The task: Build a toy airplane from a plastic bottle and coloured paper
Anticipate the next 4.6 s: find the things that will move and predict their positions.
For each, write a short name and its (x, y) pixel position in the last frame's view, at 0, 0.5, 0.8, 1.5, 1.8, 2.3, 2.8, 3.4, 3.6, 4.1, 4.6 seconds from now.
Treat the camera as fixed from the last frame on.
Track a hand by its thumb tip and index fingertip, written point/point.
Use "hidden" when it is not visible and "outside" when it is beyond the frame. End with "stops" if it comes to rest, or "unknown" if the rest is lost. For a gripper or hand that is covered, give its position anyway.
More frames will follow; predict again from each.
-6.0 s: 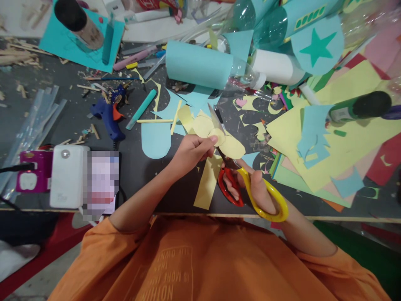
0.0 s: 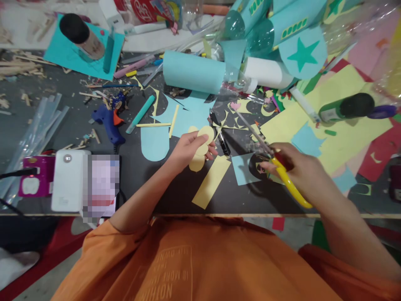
scissors with red and yellow handles: (274, 161) (293, 131) (302, 133) stops
yellow paper propeller cutout: (200, 148) (195, 140) (184, 134) (188, 129) (180, 125) (206, 138) (214, 135) stops
plastic bottle wrapped in plain light blue paper: (200, 74) (200, 74) (200, 74) (309, 62) (283, 76) (314, 78) (315, 76) (307, 78) (309, 76) (303, 77) (301, 75)
blue hot glue gun: (108, 118) (108, 118) (108, 118) (108, 118) (108, 118) (108, 118) (108, 118) (106, 107) (74, 79) (162, 133) (182, 141)
left hand: (211, 136)/(212, 147) (197, 124)/(207, 122) (182, 116)/(194, 115) (184, 117)/(197, 122) (172, 112)/(190, 119) (204, 130)/(207, 127) (184, 131)/(189, 119) (115, 119)/(110, 129) (91, 103)/(87, 106) (178, 147)/(173, 146) (188, 149)/(182, 154)
right hand: (260, 165)/(266, 156) (296, 137)/(296, 126) (232, 102)/(235, 71) (263, 102)/(249, 99) (253, 120)/(227, 116) (288, 100)/(255, 104) (260, 104)/(249, 105) (244, 111)/(240, 96) (249, 106)/(243, 98) (241, 112)/(240, 100) (239, 113)/(239, 102)

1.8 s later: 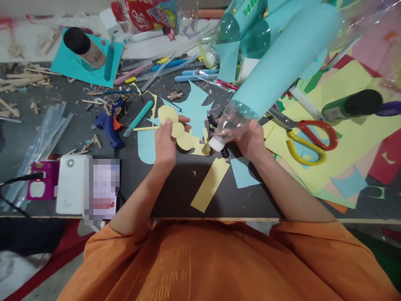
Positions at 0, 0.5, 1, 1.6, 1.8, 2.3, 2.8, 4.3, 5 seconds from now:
yellow paper propeller cutout: (177, 129) (203, 141) (211, 138) stops
plastic bottle wrapped in plain light blue paper: (276, 77) (309, 77) (310, 76) (303, 77) (305, 76) (298, 76) stops
blue hot glue gun: (108, 123) (108, 123) (108, 123) (106, 114) (74, 88) (159, 137) (180, 144) hidden (179, 146)
left hand: (168, 117)/(187, 122) (201, 133)/(204, 129) (179, 135)/(184, 123) (114, 125)/(109, 135) (90, 111)/(86, 113) (174, 151)/(170, 150) (185, 152)/(180, 157) unknown
right hand: (248, 122)/(224, 118) (284, 101)/(252, 105) (256, 106)/(246, 107) (240, 113)/(237, 98) (245, 108)/(240, 99) (237, 114)/(237, 102) (234, 115)/(236, 104) stops

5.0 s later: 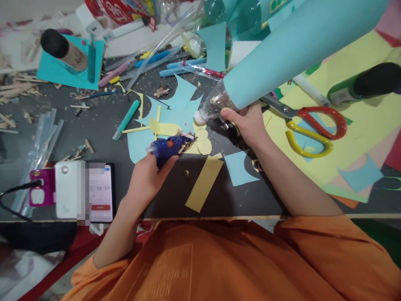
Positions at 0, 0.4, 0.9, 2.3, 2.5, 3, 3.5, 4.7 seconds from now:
yellow paper propeller cutout: (202, 135) (202, 135) (202, 135) (183, 114) (171, 98) (172, 108) (167, 105) (179, 120)
plastic bottle wrapped in plain light blue paper: (286, 56) (286, 54) (287, 53) (309, 58) (292, 47) (265, 49) (270, 71) (258, 99)
blue hot glue gun: (168, 147) (79, 134) (92, 135) stops
left hand: (173, 158)/(164, 161) (99, 146)/(95, 141) (92, 145)/(84, 147) (172, 110)/(172, 112) (162, 110)/(159, 115) (170, 120)/(164, 127) (168, 121)/(164, 126) (185, 133)/(177, 139)
right hand: (220, 112)/(223, 97) (221, 111)/(224, 97) (220, 111)/(223, 98) (257, 91)/(237, 92) (248, 100)/(230, 95) (238, 108)/(220, 99) (237, 107)/(220, 105) (230, 115)/(211, 107)

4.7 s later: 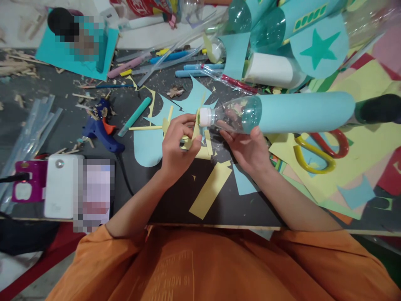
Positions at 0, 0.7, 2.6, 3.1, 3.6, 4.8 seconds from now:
yellow paper propeller cutout: (197, 124) (204, 115) (198, 115) stops
plastic bottle wrapped in plain light blue paper: (285, 113) (289, 110) (299, 123) (297, 116) (295, 116) hidden
left hand: (201, 137)/(192, 143) (188, 140)/(207, 119) (190, 123)/(197, 115) (193, 129)/(199, 107) (193, 134)/(198, 108) (182, 132)/(197, 107)
right hand: (254, 125)/(230, 114) (261, 123)/(233, 113) (230, 138)/(226, 124) (240, 135)/(236, 108) (241, 135)/(233, 110) unknown

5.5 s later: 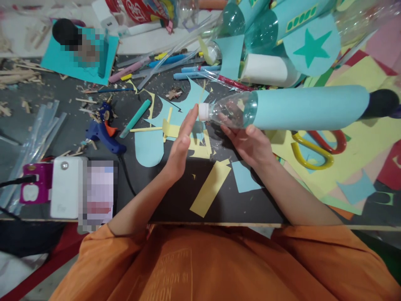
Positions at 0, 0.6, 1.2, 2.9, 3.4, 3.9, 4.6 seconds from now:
yellow paper propeller cutout: (198, 113) (205, 114) (211, 109) (192, 114) (194, 119) (194, 121) (212, 165)
plastic bottle wrapped in plain light blue paper: (289, 109) (278, 108) (273, 107) (291, 138) (290, 137) (289, 135) (239, 91)
left hand: (184, 134)/(200, 109) (203, 156)/(207, 113) (209, 163)/(215, 118) (194, 134)/(194, 113) (191, 134)/(194, 110) (190, 131)/(195, 111) (206, 137)/(208, 123)
right hand: (243, 126)/(233, 111) (257, 122)/(238, 117) (268, 118)/(241, 109) (225, 148)/(234, 112) unknown

